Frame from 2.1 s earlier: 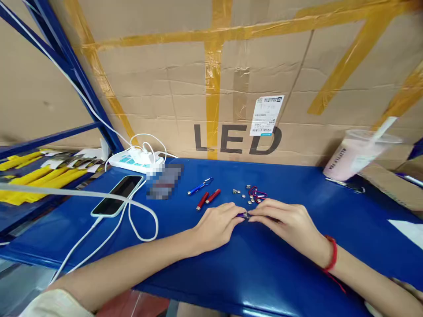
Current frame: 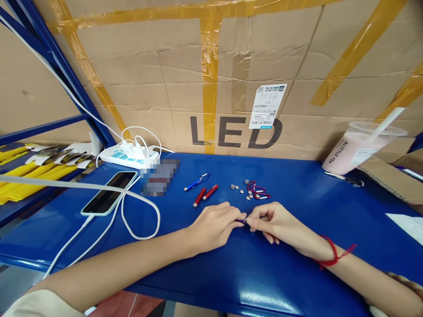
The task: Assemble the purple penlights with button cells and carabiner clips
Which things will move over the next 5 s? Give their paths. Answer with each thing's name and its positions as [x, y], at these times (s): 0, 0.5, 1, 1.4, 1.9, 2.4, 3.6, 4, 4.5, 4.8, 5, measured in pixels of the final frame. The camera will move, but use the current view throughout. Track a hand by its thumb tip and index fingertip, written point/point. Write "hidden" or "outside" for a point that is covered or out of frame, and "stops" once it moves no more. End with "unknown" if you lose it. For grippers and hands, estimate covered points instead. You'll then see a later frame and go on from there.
purple penlight with silver tip: [241, 221] [238, 216] [241, 214] [237, 209] [239, 214] [238, 222] [238, 221] [237, 217] [235, 212] [237, 216] [238, 218]
left hand: [243, 220]/[242, 222] [243, 218]/[247, 216] [243, 216]/[250, 215] [237, 211]/[245, 208] [239, 216]/[245, 218] [241, 223]/[240, 227] [243, 221]/[245, 223] [242, 218]/[245, 218] [242, 214]/[245, 211] [245, 216]/[247, 216] [246, 219]/[246, 220]
right hand: [241, 228]/[252, 231] [244, 216]/[249, 222] [253, 220]/[251, 219] [258, 213]/[251, 211] [251, 214]/[248, 217] [246, 219]/[247, 224] [245, 220]/[248, 226] [247, 217]/[248, 221] [257, 214]/[254, 205] [262, 215]/[250, 216] [264, 217]/[249, 218]

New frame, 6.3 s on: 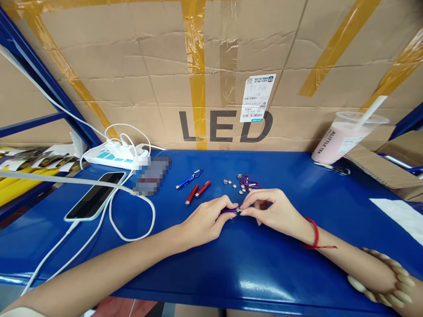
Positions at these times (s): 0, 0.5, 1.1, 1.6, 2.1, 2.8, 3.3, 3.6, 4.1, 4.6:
purple penlight with silver tip: [231, 210] [236, 219] [231, 208] [228, 204] [225, 203] [225, 204] [226, 205] [227, 206] [226, 204] [230, 212]
left hand: [233, 213]/[233, 216] [229, 217]/[238, 220] [231, 209]/[236, 209] [231, 206]/[235, 205] [229, 205]/[233, 202] [228, 205]/[233, 203] [229, 207]/[233, 205] [230, 208]/[233, 206] [229, 206]/[232, 203] [233, 213]/[237, 213]
right hand: [239, 212]/[241, 212] [235, 225]/[240, 229] [234, 211]/[238, 216] [232, 207]/[237, 213] [230, 206]/[236, 214] [228, 207]/[236, 215] [230, 208]/[238, 216] [231, 212]/[236, 210] [233, 205]/[233, 201] [237, 212]/[239, 212]

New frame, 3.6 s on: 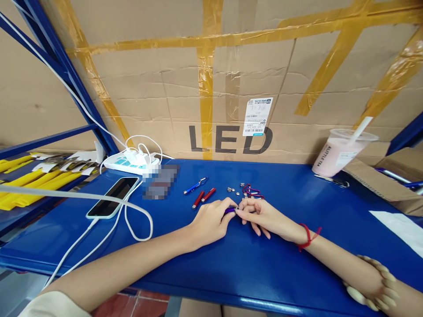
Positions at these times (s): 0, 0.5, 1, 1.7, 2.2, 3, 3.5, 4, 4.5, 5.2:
purple penlight with silver tip: [231, 210] [230, 209] [234, 215] [234, 221] [233, 217] [235, 214] [236, 222] [239, 223] [238, 215] [237, 211]
left hand: [234, 212]/[237, 210] [233, 211]/[236, 208] [237, 216]/[240, 217] [236, 220]/[237, 222] [235, 217]/[237, 217] [237, 217]/[241, 215] [237, 222]/[238, 226] [238, 222]/[237, 228] [240, 217]/[245, 211] [236, 211]/[240, 215]
right hand: [234, 214]/[239, 215] [236, 209]/[236, 207] [240, 215]/[242, 216] [237, 221]/[241, 225] [237, 217]/[241, 221] [241, 213]/[245, 218] [245, 218]/[244, 227] [240, 217]/[251, 238] [239, 212]/[250, 233] [248, 209]/[244, 210]

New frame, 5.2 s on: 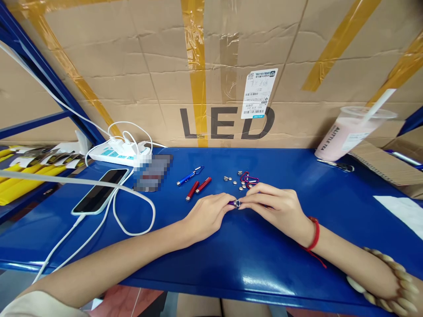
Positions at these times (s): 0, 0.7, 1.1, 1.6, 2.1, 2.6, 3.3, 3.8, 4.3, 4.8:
purple penlight with silver tip: [233, 203] [233, 208] [232, 210] [232, 207] [233, 205] [233, 215] [233, 208] [233, 205] [231, 205] [232, 210]
left hand: [232, 203]/[236, 206] [233, 208]/[238, 210] [235, 211]/[236, 212] [234, 208]/[240, 208] [231, 206]/[236, 209] [234, 213]/[233, 218] [234, 209]/[234, 210] [232, 206]/[237, 206] [230, 205]/[235, 206] [232, 212]/[235, 215]
right hand: [245, 201]/[241, 202] [241, 206]/[241, 211] [236, 207]/[242, 215] [234, 207]/[242, 218] [244, 205]/[240, 206] [234, 214]/[240, 218] [233, 208]/[239, 219] [239, 206]/[240, 203] [242, 205]/[238, 203] [250, 204]/[241, 209]

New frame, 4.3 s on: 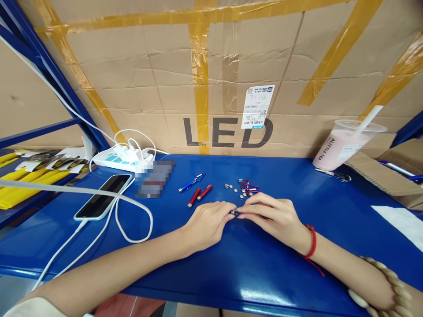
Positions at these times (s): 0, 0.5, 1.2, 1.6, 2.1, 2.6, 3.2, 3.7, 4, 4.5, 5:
purple penlight with silver tip: [233, 212] [234, 217] [231, 221] [233, 220] [232, 210] [234, 212] [234, 212] [234, 213] [235, 213] stops
left hand: [232, 212]/[236, 213] [234, 220]/[236, 223] [235, 220]/[233, 221] [236, 221]/[235, 221] [233, 213]/[240, 210] [233, 213]/[238, 210] [233, 214]/[239, 211] [233, 214]/[239, 213] stops
right hand: [243, 213]/[239, 211] [251, 212]/[242, 217] [235, 220]/[241, 225] [235, 219]/[240, 223] [237, 209]/[241, 213] [237, 211]/[242, 214] [237, 212]/[242, 214] [238, 212]/[242, 215] [238, 213]/[242, 215] stops

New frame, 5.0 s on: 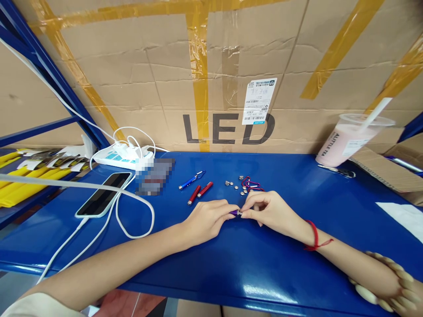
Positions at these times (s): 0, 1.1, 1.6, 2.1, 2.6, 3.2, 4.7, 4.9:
left hand: [234, 213]/[239, 212] [233, 213]/[242, 209] [232, 212]/[241, 209] [231, 211]/[238, 208] [230, 208]/[237, 201] [228, 209]/[236, 204] [230, 211]/[235, 216] [233, 215]/[238, 217]
right hand: [237, 213]/[242, 215] [237, 211]/[243, 218] [236, 211]/[241, 217] [237, 208]/[241, 213] [241, 211]/[239, 205] [244, 209]/[239, 206] [241, 212]/[237, 214] [236, 214]/[240, 215]

